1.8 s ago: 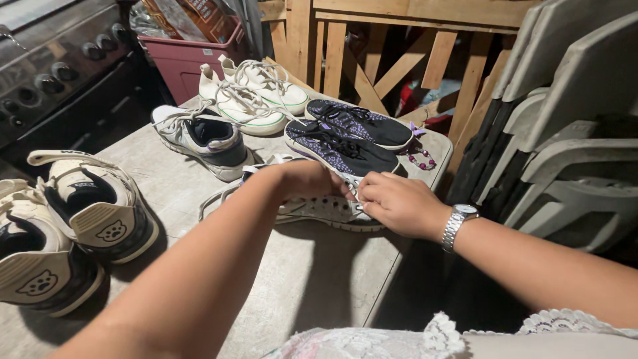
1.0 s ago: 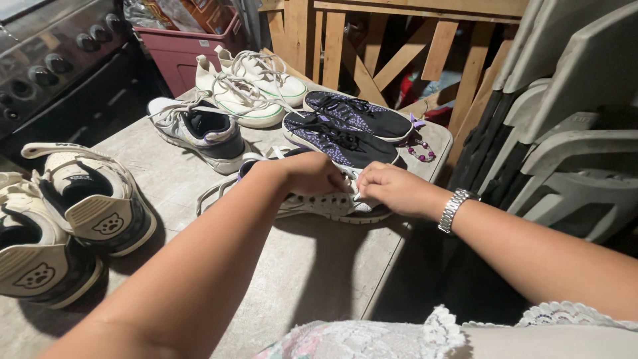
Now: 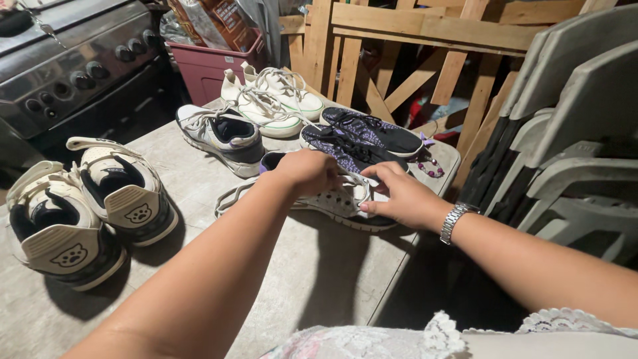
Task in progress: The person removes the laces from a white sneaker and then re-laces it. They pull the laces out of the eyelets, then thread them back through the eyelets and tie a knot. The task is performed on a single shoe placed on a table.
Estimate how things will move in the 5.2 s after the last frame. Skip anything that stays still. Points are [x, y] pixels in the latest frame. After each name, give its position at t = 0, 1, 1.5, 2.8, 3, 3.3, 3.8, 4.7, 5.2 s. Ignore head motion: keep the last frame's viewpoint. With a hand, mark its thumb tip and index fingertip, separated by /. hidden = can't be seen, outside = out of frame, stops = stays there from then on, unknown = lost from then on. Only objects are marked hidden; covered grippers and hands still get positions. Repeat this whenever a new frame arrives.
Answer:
white shoelace: [351, 184] [312, 132] [354, 103] [348, 160] [346, 157] [326, 128] [343, 133] [358, 154] [382, 133]
left hand: [338, 188]/[329, 182] [279, 101]/[279, 93] [235, 109]/[226, 104] [346, 140]/[341, 141] [335, 137]/[335, 141] [263, 127]/[265, 132] [283, 133]/[286, 125] [340, 137]/[332, 133] [346, 126]/[333, 128]
right hand: [362, 209]/[365, 176] [319, 135]/[304, 112] [379, 89]/[377, 100] [340, 116]/[333, 120] [341, 124]/[339, 127] [366, 116]/[365, 116] [367, 126]/[359, 128] [398, 149]/[376, 131] [399, 132]/[395, 141]

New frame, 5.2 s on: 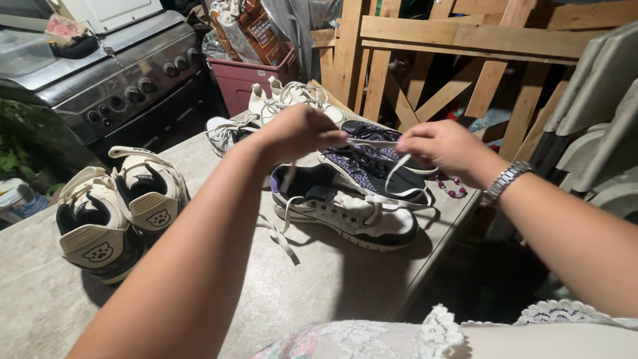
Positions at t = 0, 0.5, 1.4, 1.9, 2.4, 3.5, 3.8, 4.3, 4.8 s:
white and gray sneaker with purple heel: [342, 210] [342, 210] [339, 214] [342, 209] [353, 213] [359, 210] [353, 207] [348, 202] [355, 209]
white shoelace: [384, 148] [373, 194] [378, 199] [405, 192] [408, 196] [383, 200] [359, 193] [364, 186] [392, 207]
left hand: [346, 140]/[336, 141] [357, 173]/[352, 174] [349, 213]/[354, 203] [361, 201]/[352, 204] [365, 211]/[367, 215] [357, 192]/[353, 196] [349, 175]/[342, 176] [356, 139]/[355, 148] [370, 197]/[361, 196]
right hand: [401, 147]/[398, 156] [388, 177]/[374, 162] [368, 215]/[374, 221] [366, 220]/[375, 223] [368, 221]/[376, 226] [380, 238]/[387, 214] [379, 236]/[380, 212] [383, 226]/[378, 203] [413, 204]/[411, 200]

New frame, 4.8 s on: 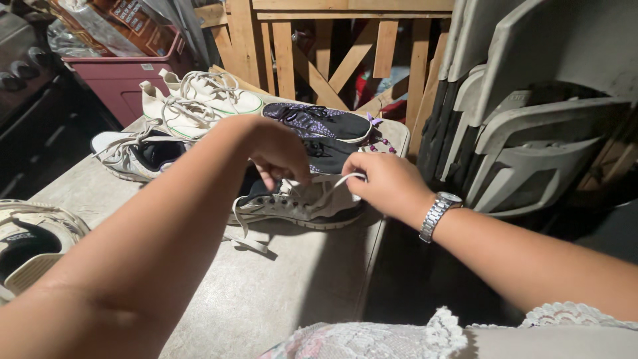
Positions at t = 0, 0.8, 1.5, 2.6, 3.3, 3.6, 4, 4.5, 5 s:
white and gray sneaker with purple heel: [295, 201] [283, 205] [275, 193] [284, 206] [288, 211] [293, 208] [295, 207] [288, 204] [288, 206]
white shoelace: [331, 189] [314, 194] [279, 178] [302, 184] [303, 187] [299, 189] [301, 183] [308, 174] [300, 164]
left hand: [307, 185]/[297, 186] [285, 195]/[278, 194] [239, 142]/[227, 152] [306, 142]/[307, 152] [275, 220]/[283, 208] [280, 227]/[294, 210] [272, 224]/[298, 211] [305, 209]/[301, 201] [299, 189]/[289, 183]
right hand: [350, 182]/[348, 178] [328, 215]/[321, 198] [325, 219]/[319, 201] [322, 213]/[333, 185] [308, 186]/[313, 183] [301, 169]/[316, 179] [303, 157]/[313, 166] [309, 145]/[313, 157] [305, 196]/[310, 186]

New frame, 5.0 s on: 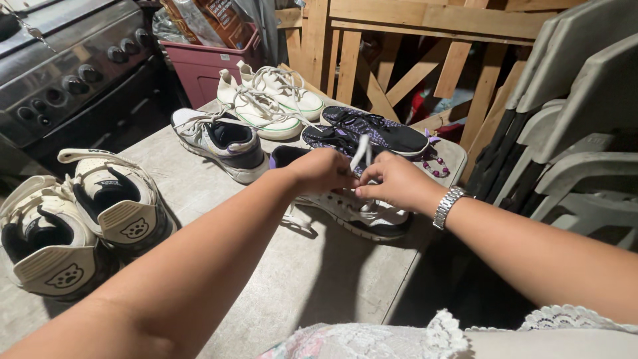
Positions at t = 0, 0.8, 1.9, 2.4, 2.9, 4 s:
white and gray sneaker with purple heel: [341, 202] [339, 206] [338, 197] [336, 194] [329, 192] [330, 197]
white shoelace: [361, 165] [348, 181] [358, 176] [326, 169] [311, 172] [352, 198]
left hand: [355, 188]/[345, 181] [328, 220]/[339, 204] [344, 171]/[337, 174] [311, 136]/[308, 144] [275, 121]/[272, 130] [326, 188]/[327, 187]
right hand: [360, 196]/[365, 187] [356, 183]/[358, 181] [380, 228]/[365, 176] [376, 231]/[360, 167] [378, 232]/[357, 173] [364, 228]/[358, 178]

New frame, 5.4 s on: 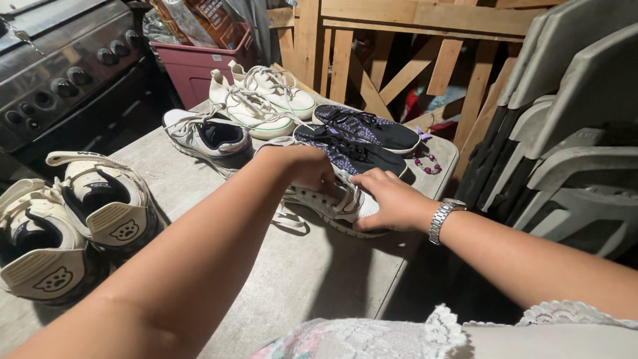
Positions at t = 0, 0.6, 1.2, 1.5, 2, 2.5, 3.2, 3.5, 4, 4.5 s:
white and gray sneaker with purple heel: [327, 198] [325, 196] [321, 196] [315, 192] [321, 197] [330, 196] stops
white shoelace: [344, 194] [342, 190] [333, 196] [323, 192] [296, 201] [315, 177] [348, 122] [349, 121] [376, 149] [382, 105]
left hand: [331, 201]/[325, 194] [305, 179]/[314, 180] [303, 220]/[297, 222] [297, 228]/[292, 229] [284, 186]/[273, 178] [309, 149]/[298, 150] [322, 117]/[315, 122] [317, 93]/[314, 96] [359, 119]/[363, 109] [329, 110]/[314, 116]
right hand: [360, 227]/[353, 178] [356, 228]/[351, 178] [348, 213]/[348, 211] [349, 209]/[346, 201] [353, 203]/[348, 190] [363, 179]/[358, 176] [373, 140]/[370, 143] [381, 151]/[377, 147] [362, 122]/[357, 130] [426, 117]/[418, 125]

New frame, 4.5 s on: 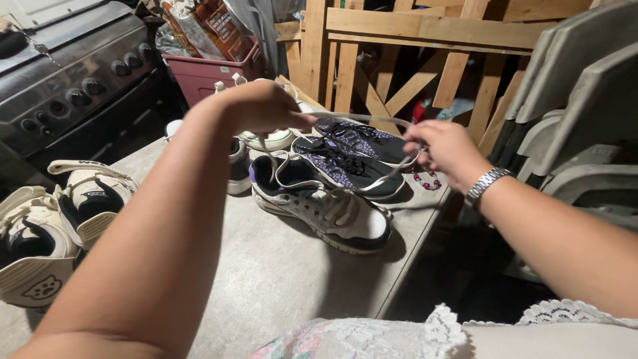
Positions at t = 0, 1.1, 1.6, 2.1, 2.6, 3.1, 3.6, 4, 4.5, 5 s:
white and gray sneaker with purple heel: [321, 206] [321, 206] [329, 213] [336, 210] [334, 213] [321, 216] [316, 212] [311, 210] [313, 206] [319, 211]
white shoelace: [369, 120] [375, 192] [350, 197] [355, 197] [347, 206] [340, 208] [332, 204] [313, 196] [326, 199] [336, 203]
left hand: [314, 125]/[302, 130] [352, 165]/[346, 161] [318, 193]/[336, 197] [334, 202]/[339, 194] [340, 200]/[337, 195] [332, 202]/[328, 196] [303, 190]/[295, 185] [261, 183]/[251, 181] [250, 170]/[244, 171] [328, 196]/[318, 189]
right hand: [415, 131]/[407, 139] [369, 157]/[355, 160] [363, 180]/[368, 185] [362, 177]/[366, 186] [349, 189]/[353, 195] [343, 237]/[346, 189] [344, 233]/[348, 185] stops

